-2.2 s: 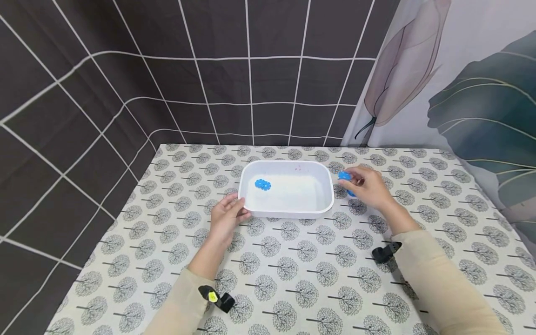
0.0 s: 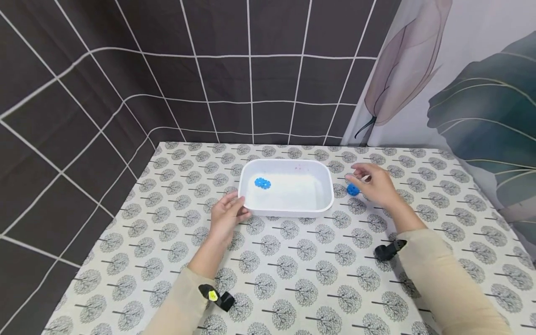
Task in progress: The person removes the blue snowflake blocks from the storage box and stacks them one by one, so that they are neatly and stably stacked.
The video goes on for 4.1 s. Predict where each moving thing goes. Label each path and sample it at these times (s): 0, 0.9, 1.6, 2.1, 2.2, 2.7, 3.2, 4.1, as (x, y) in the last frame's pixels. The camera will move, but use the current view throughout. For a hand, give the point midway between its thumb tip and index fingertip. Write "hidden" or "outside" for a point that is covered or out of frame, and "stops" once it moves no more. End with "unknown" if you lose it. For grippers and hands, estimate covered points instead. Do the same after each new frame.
blue snowflake block: (265, 184) (265, 184) (265, 184) (265, 184) (266, 185) (276, 189) (281, 191) (283, 192)
right hand: (354, 172) (306, 169) (281, 185) (272, 190) (271, 191) (279, 196) (283, 193) (284, 195)

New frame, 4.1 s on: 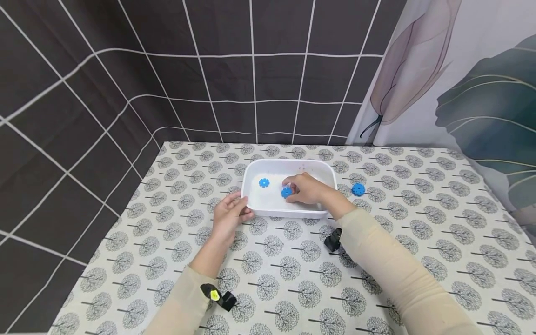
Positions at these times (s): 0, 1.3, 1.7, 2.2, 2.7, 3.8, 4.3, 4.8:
blue snowflake block: (286, 193) (297, 176) (302, 174) (307, 172) (316, 168) (340, 170) (350, 175) (356, 180)
right hand: (288, 195) (297, 179) (303, 176) (308, 174) (319, 168) (341, 171) (351, 178) (359, 182)

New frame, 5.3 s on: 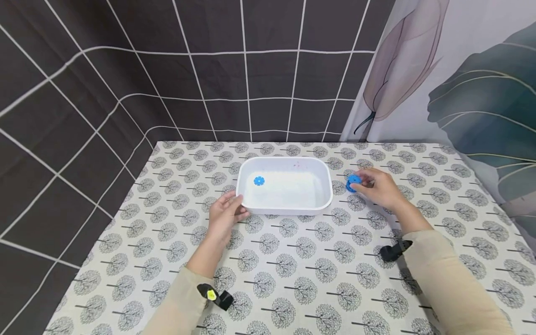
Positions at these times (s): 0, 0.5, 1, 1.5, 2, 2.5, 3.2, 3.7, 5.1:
right hand: (357, 182) (354, 184) (349, 185) (349, 186) (350, 175) (335, 162) (302, 168) (289, 173) (269, 185)

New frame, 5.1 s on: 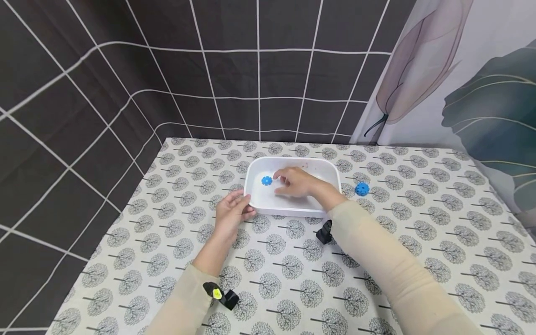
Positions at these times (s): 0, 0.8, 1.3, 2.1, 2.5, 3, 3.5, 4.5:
blue snowflake block: (266, 181) (275, 185) (280, 188) (286, 189) (289, 183) (294, 177) (303, 172) (322, 167)
right hand: (277, 185) (277, 193) (283, 191) (287, 192) (290, 187) (295, 180) (304, 175) (324, 168)

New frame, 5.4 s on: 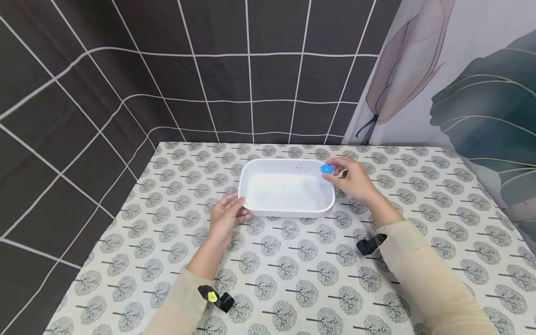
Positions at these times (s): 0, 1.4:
blue snowflake block: (327, 168) (349, 175)
right hand: (329, 170) (351, 177)

